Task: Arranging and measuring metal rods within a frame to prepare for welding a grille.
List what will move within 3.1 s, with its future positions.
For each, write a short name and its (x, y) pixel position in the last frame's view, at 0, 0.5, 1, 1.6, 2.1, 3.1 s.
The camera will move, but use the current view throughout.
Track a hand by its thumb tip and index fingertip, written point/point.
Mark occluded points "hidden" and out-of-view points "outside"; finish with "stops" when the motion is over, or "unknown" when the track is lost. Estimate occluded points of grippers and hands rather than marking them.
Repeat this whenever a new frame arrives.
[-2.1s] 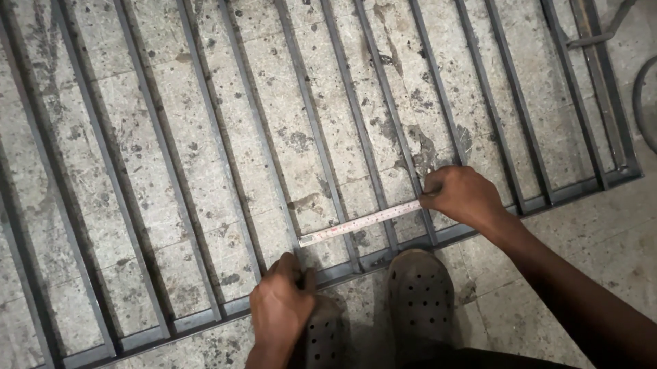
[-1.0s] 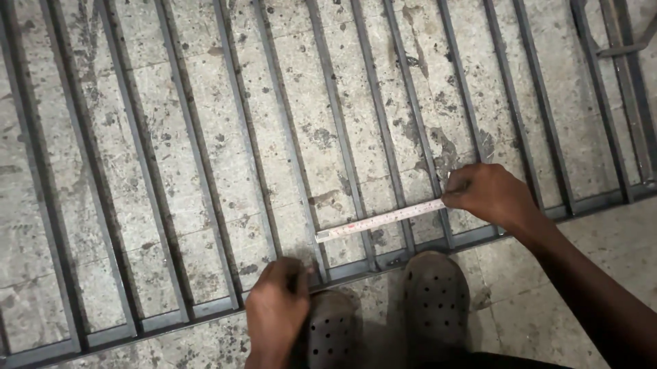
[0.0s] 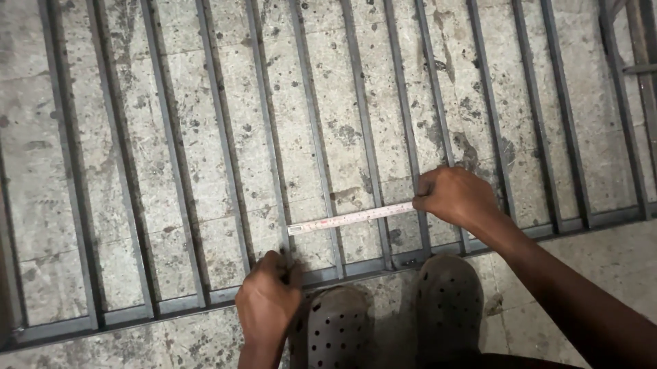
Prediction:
tape measure: (404, 207) (403, 209) (400, 210) (380, 216) (360, 214) (350, 212)
square steel rod: (270, 123) (268, 126) (266, 128) (260, 134) stops
left hand: (296, 268)/(284, 267) (284, 267)/(281, 262) (287, 272)/(281, 265) (246, 282)/(235, 277) (249, 286)/(235, 285) (232, 287)/(228, 282)
right hand: (417, 207)/(424, 200) (413, 209)/(421, 203) (412, 211)/(419, 206) (393, 215)/(400, 208) (374, 214)/(381, 208) (363, 212)/(374, 207)

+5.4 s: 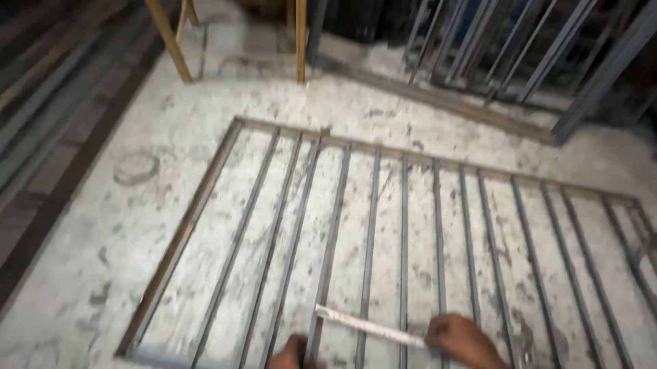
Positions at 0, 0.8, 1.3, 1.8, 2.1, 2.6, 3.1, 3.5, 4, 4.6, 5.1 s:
tape measure: (418, 341) (421, 336) (423, 337) (423, 336) (424, 337) (427, 342) (385, 329) (386, 328) (383, 330) (385, 332) (366, 332)
square steel rod: (331, 246) (337, 235) (339, 232) stops
square steel rod: (294, 241) (294, 241) (294, 241) (294, 241) (294, 241) (294, 241) (305, 223) (306, 224) (305, 226) (304, 228) (296, 225)
left hand: (314, 361)/(305, 337) (318, 350)/(309, 342) (321, 352)/(311, 342) (323, 349)/(313, 341) (322, 350)/(314, 341) (285, 342)/(280, 332) (280, 349)/(273, 337) (279, 347)/(274, 336) (275, 344)/(274, 336) (277, 346)/(272, 339) (253, 341)/(246, 330)
right hand: (429, 342)/(432, 342) (433, 337)/(442, 338) (434, 338)/(442, 338) (433, 337)/(442, 336) (434, 339)/(442, 339) (436, 342)/(446, 345) (395, 330)/(402, 329) (395, 331)/(405, 332) (392, 332)/(400, 333) (395, 334)/(403, 335) (374, 331)/(382, 330)

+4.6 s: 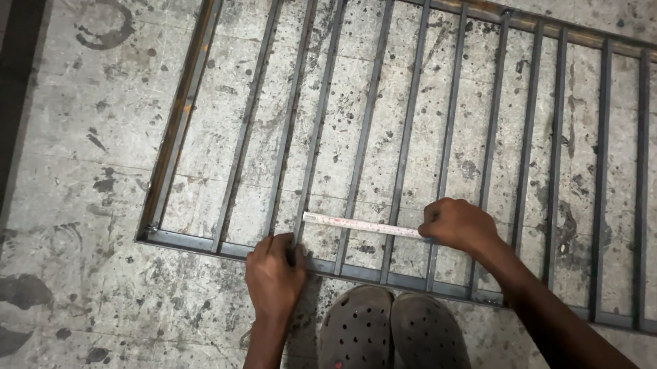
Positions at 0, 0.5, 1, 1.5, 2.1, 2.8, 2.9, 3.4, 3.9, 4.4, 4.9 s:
tape measure: (413, 233) (392, 233) (368, 226) (362, 228) (360, 229) (366, 230) (366, 229) (330, 222) (326, 219) (324, 221) (320, 221)
square steel rod: (292, 107) (292, 107) (274, 99) (272, 97) (267, 98) (262, 99) stops
square steel rod: (251, 100) (251, 100) (251, 100) (251, 100) (251, 100) (251, 100) (251, 100) (240, 96) (230, 90) (220, 94) (208, 95)
left hand: (294, 245)/(288, 238) (267, 242)/(258, 231) (242, 256)/(237, 231) (239, 246)/(234, 233) (234, 246)/(231, 236) (232, 243)/(226, 232) (218, 241)/(210, 231) (197, 242)/(191, 236) (192, 240)/(185, 236) stops
right hand: (425, 236)/(433, 236) (403, 233)/(410, 232) (378, 229)/(390, 227) (372, 229)/(380, 227) (370, 231)/(381, 230) (369, 229)/(380, 227) (368, 228)/(376, 226) (333, 220)/(342, 217) (328, 219)/(337, 215) (324, 218)/(330, 215) (320, 219)/(325, 212)

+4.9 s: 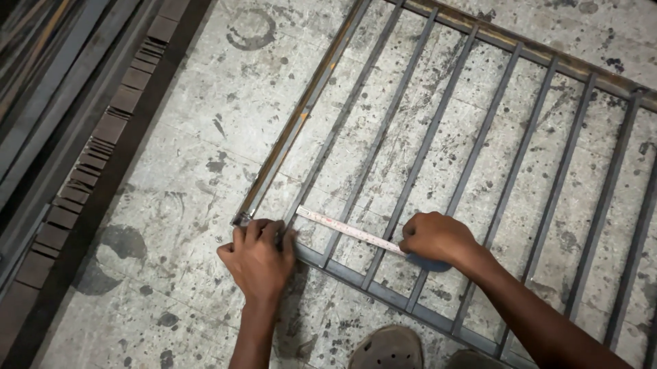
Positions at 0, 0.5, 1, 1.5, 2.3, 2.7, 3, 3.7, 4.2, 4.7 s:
tape measure: (402, 252) (402, 251) (365, 232) (358, 234) outside outside (465, 368) (465, 302) (458, 305) (459, 304)
square steel rod: (346, 111) (343, 110) (339, 99) (323, 105) (371, 130) hidden hidden (306, 110) (262, 100) (254, 100)
left hand: (286, 229)/(279, 225) (286, 233)/(280, 224) (287, 237)/(270, 230) (287, 240)/(274, 232) (282, 238)/(268, 226) (463, 368)/(460, 360) (372, 308)/(374, 324) (281, 245)/(271, 238) stops
right hand: (404, 250)/(408, 244) (406, 248)/(409, 246) (369, 231)/(372, 225) (360, 232)/(361, 224) (606, 358)/(599, 366) outside (478, 366)/(489, 367) (476, 306)/(480, 309) (476, 314)/(478, 316) (472, 306)/(476, 313)

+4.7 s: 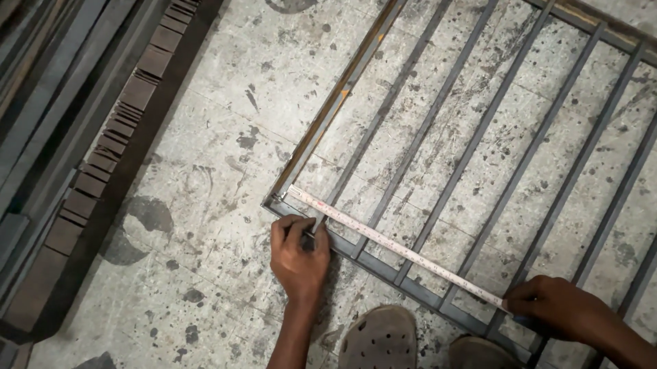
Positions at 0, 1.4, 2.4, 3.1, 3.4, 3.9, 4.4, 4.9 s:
tape measure: (496, 301) (496, 301) (492, 300) (493, 301) (493, 301) (493, 302) (542, 324) (535, 329)
left hand: (320, 225)/(312, 220) (319, 229)/(315, 227) (318, 230)/(313, 225) (318, 228)/(311, 223) (319, 230)/(312, 224) (317, 232)/(312, 226) (358, 253)/(347, 244) (356, 254)/(348, 248)
right hand: (512, 306)/(513, 313) (509, 305)/(512, 312) (508, 305)/(510, 309) (508, 306)/(509, 313) (508, 306)/(509, 312) (506, 306)/(508, 310) (562, 328)/(558, 328) (551, 333)/(552, 336)

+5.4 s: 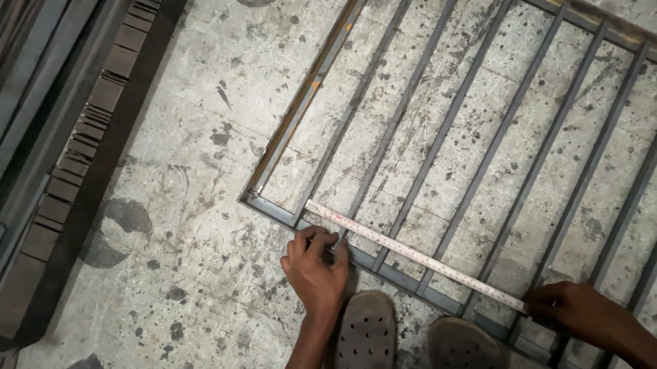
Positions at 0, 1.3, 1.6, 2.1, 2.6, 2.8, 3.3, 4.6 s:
tape measure: (518, 304) (556, 323) (557, 324) (558, 325) (559, 324) (559, 324) (550, 313) (475, 279)
square steel rod: (404, 100) (454, 119) stops
left hand: (340, 244)/(333, 239) (386, 256)/(377, 249) (384, 255)/(377, 250) (385, 256)/(380, 252) (386, 255)/(379, 251) (384, 257)/(378, 252) (354, 240)/(342, 231) (299, 223)/(290, 216)
right hand: (532, 305)/(533, 312) (575, 325)/(574, 325) (572, 326)/(572, 328) (572, 327)/(572, 326) (574, 327)/(572, 329) (574, 325)/(573, 327) (565, 320)/(566, 320) (487, 281)/(487, 284)

